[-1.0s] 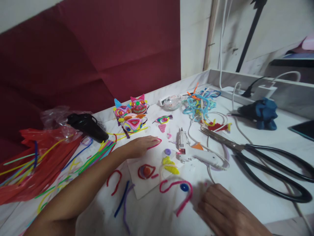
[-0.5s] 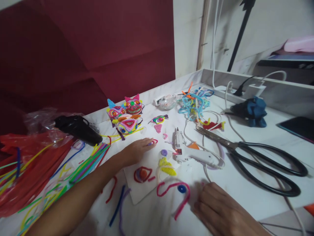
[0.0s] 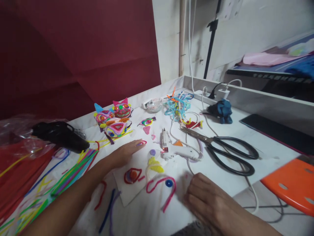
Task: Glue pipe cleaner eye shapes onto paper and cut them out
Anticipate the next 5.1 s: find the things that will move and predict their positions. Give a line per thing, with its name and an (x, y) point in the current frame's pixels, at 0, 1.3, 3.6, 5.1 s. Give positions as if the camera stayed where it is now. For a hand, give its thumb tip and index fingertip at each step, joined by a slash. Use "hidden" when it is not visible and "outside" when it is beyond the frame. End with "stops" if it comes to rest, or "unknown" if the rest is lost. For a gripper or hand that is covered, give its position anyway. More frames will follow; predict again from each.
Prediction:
short red pipe cleaner: (103, 191) (103, 191) (99, 173) (95, 187)
pale pink pipe cleaner: hidden hidden (77, 218) (74, 225)
left hand: (128, 154)/(145, 145) (88, 190)/(90, 191) (81, 192)/(83, 186) (80, 204)/(80, 203)

